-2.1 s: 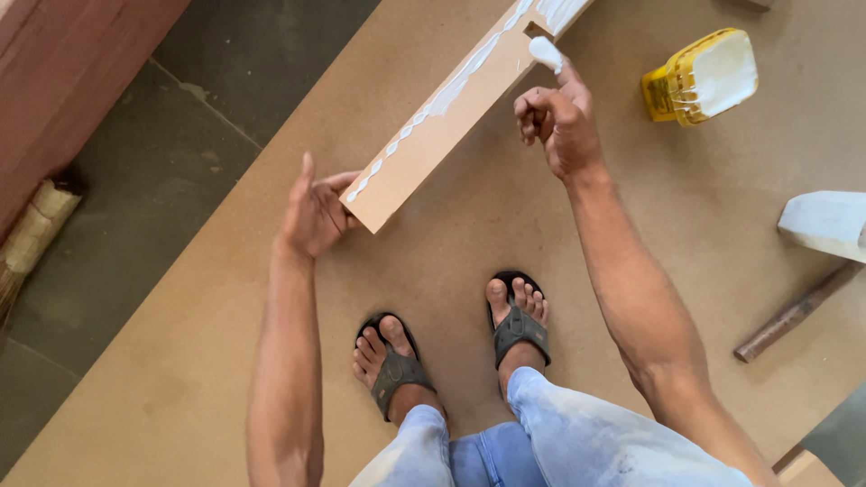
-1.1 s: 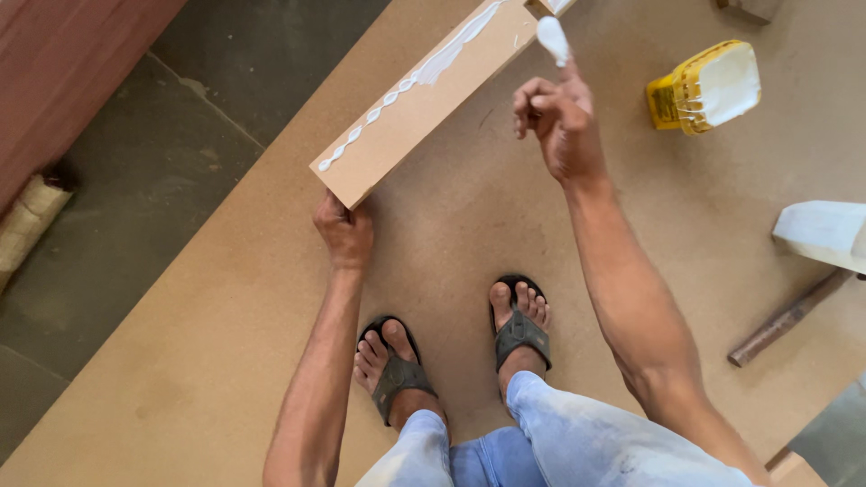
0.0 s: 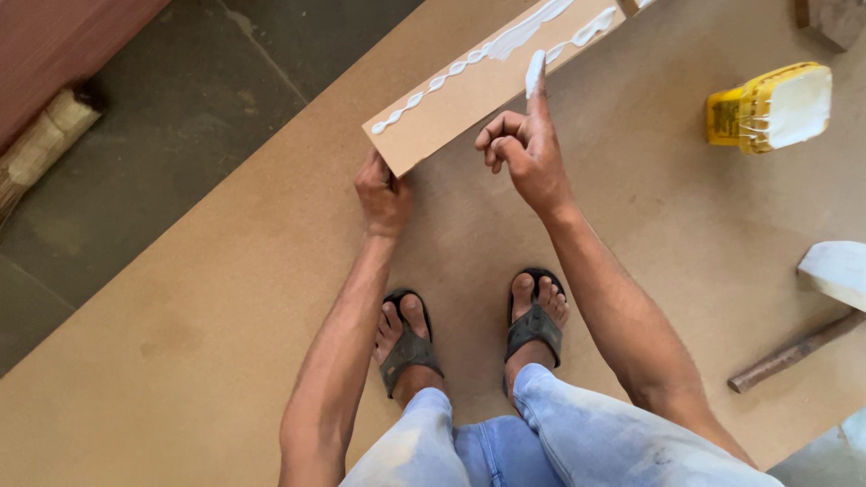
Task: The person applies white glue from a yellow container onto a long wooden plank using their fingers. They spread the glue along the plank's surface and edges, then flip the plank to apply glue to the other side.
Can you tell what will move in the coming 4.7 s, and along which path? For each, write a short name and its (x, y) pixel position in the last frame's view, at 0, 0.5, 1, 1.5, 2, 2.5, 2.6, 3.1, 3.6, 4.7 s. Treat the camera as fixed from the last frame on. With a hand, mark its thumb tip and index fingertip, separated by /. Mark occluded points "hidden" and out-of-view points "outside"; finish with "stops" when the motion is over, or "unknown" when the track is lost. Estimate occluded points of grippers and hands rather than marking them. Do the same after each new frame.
long notched wooden plank: (495, 74) (497, 79) (503, 76) (501, 69) (503, 65) (498, 72) (497, 72) (498, 74) (500, 58) (509, 51)
right hand: (503, 140)/(545, 53) (443, 189)/(470, 102) (424, 221)/(418, 135) (476, 165)/(466, 92) (523, 137)/(506, 57) (595, 89)/(589, 6) (572, 109)/(563, 34) (493, 153)/(489, 66) (464, 202)/(436, 147) (720, 140)/(764, 111)

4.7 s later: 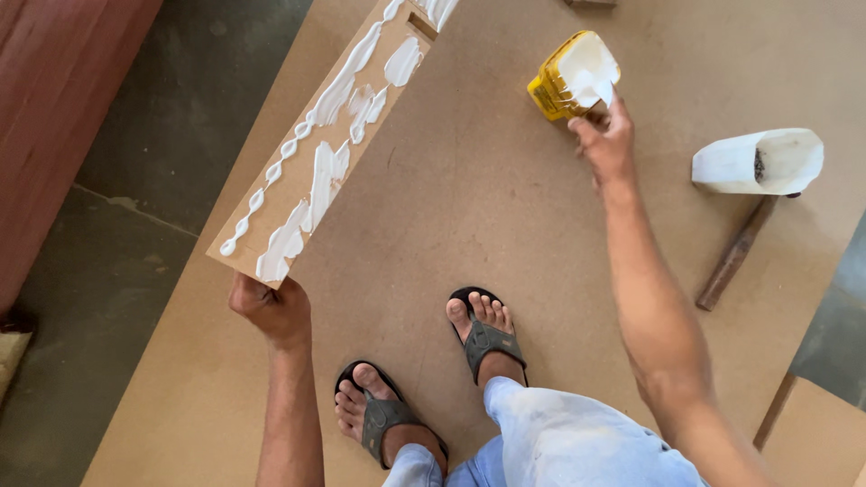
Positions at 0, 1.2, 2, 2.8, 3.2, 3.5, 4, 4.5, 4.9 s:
long notched wooden plank: (336, 133) (340, 157) (331, 174) (330, 163) (330, 162) (324, 173) (334, 164) (346, 151) (348, 153)
right hand: (572, 121)/(602, 78) (371, 187)/(383, 93) (317, 294)/(300, 219) (401, 143)/(394, 63) (389, 186)/(376, 112) (331, 278)/(303, 205) (331, 291)/(290, 230) (565, 113)/(607, 54) (564, 120)/(610, 39)

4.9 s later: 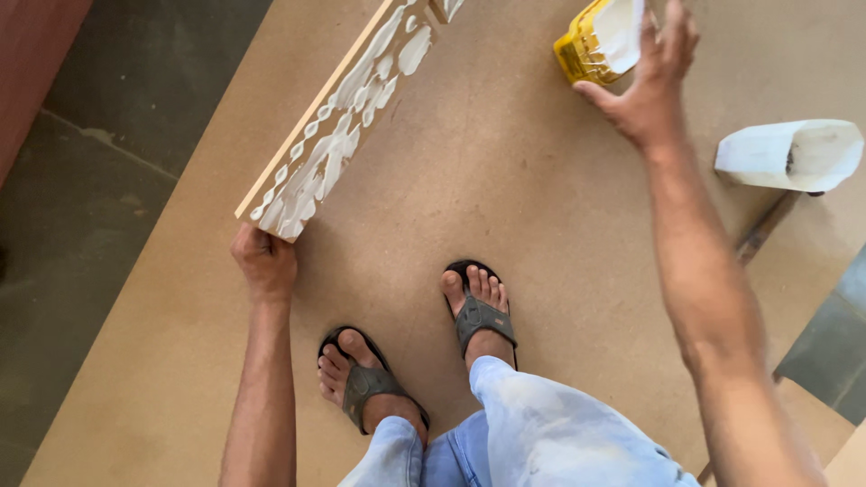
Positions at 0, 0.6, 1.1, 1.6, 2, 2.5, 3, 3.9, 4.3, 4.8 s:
long notched wooden plank: (346, 114) (340, 125) (341, 125) (354, 118) (325, 107) (309, 85) (330, 66) (315, 93) (312, 101) (325, 74)
yellow glue container: (599, 39) (570, 68) (571, 66) (562, 91) stops
left hand: (271, 218)/(277, 219) (267, 224)/(270, 215) (273, 221)/(272, 210) (273, 220)/(278, 205) (270, 228)/(268, 206) (262, 234)/(255, 216) (267, 227)/(263, 209) (262, 214)/(268, 205) (255, 215)/(260, 205) (254, 217)/(257, 208)
right hand: (581, 95)/(642, 5) (564, 115)/(589, 15) (567, 97)/(574, 57) (426, 213)/(411, 202) (338, 269)/(281, 193) (296, 251)/(221, 187) (314, 185)/(219, 102) (440, 86)/(396, 8) (383, 206)/(362, 73) (392, 64)/outside

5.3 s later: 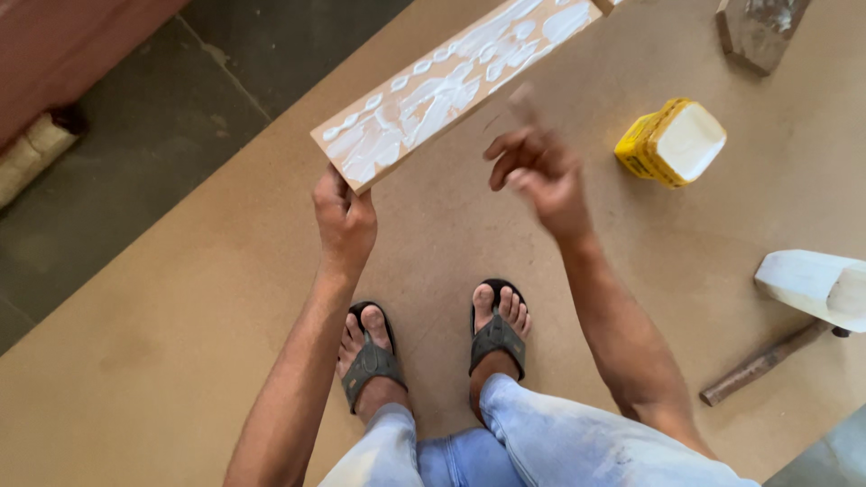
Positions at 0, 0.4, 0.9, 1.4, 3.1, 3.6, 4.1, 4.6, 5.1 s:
long notched wooden plank: (457, 81) (459, 89) (447, 90) (444, 89) hidden hidden outside (480, 65) (477, 63)
right hand: (509, 176)/(531, 94) (540, 83)/(588, 5) (537, 117)/(572, 61) (449, 166)/(456, 110) (512, 128)/(537, 65) (541, 151)/(569, 98) (504, 171)/(534, 112) (595, 194)/(591, 102) (490, 159)/(503, 74)

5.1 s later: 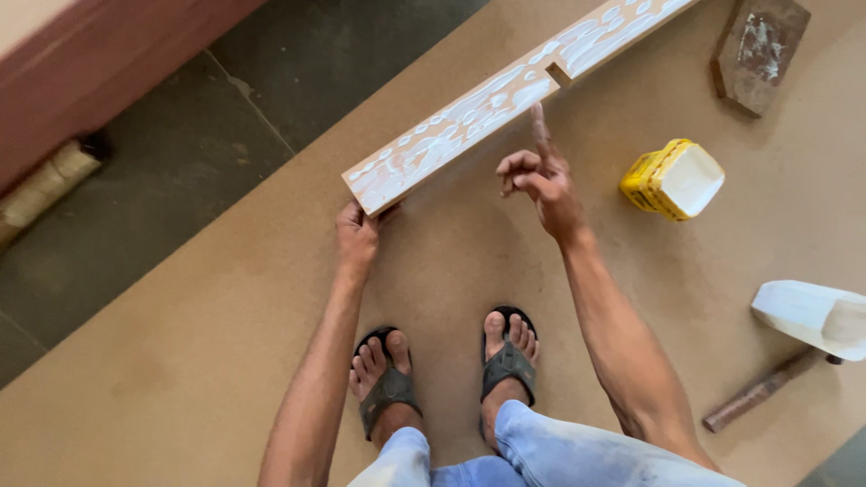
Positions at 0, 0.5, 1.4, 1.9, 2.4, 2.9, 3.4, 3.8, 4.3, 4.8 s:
long notched wooden plank: (507, 95) (509, 87) (500, 97) (500, 101) (489, 113) (478, 109) (495, 109) (498, 105) (653, 11) outside
left hand: (375, 198)/(387, 191) (373, 196)/(385, 193) (373, 195)/(386, 191) (377, 196)/(390, 194) (378, 197)/(391, 194) (376, 192)/(388, 188) (389, 195)/(399, 190) (390, 200)/(395, 188) (374, 226)/(380, 214) (392, 217)/(400, 212)
right hand: (523, 181)/(535, 105) (501, 190)/(515, 123) (516, 159)/(510, 105) (514, 179)/(522, 117) (501, 171)/(525, 114) (477, 186)/(479, 127) (427, 244)/(404, 199) (420, 248)/(393, 202) (502, 183)/(526, 122) (500, 212)/(502, 159)

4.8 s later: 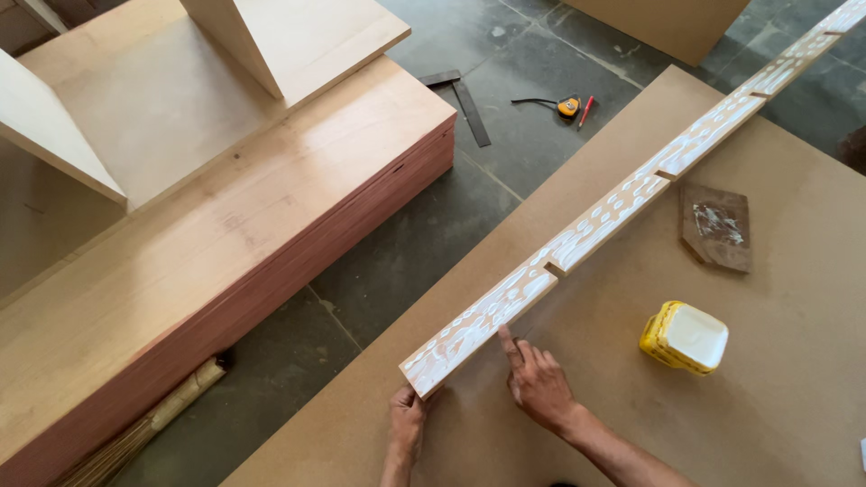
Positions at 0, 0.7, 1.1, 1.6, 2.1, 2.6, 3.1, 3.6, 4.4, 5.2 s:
long notched wooden plank: (629, 196) (521, 264) (502, 279) (506, 274) (508, 275) (510, 273) (522, 284) (543, 278) (430, 312) (414, 325)
left hand: (427, 385)/(435, 380) (415, 375)/(421, 369) (413, 373)/(420, 369) (412, 367)/(419, 358) (392, 403)/(388, 392) (431, 373)/(396, 334) (448, 403)/(407, 356) (400, 445)/(372, 410) outside/(219, 472) (380, 380)/(354, 350)
right hand: (518, 373)/(508, 327) (537, 381)/(629, 364) (499, 351)/(492, 308) (500, 377)/(495, 332) (560, 322)/(572, 282) (548, 321)/(556, 283) (612, 251)/(602, 243) (609, 240)/(579, 226) (496, 282)/(536, 254) (496, 303)/(496, 262)

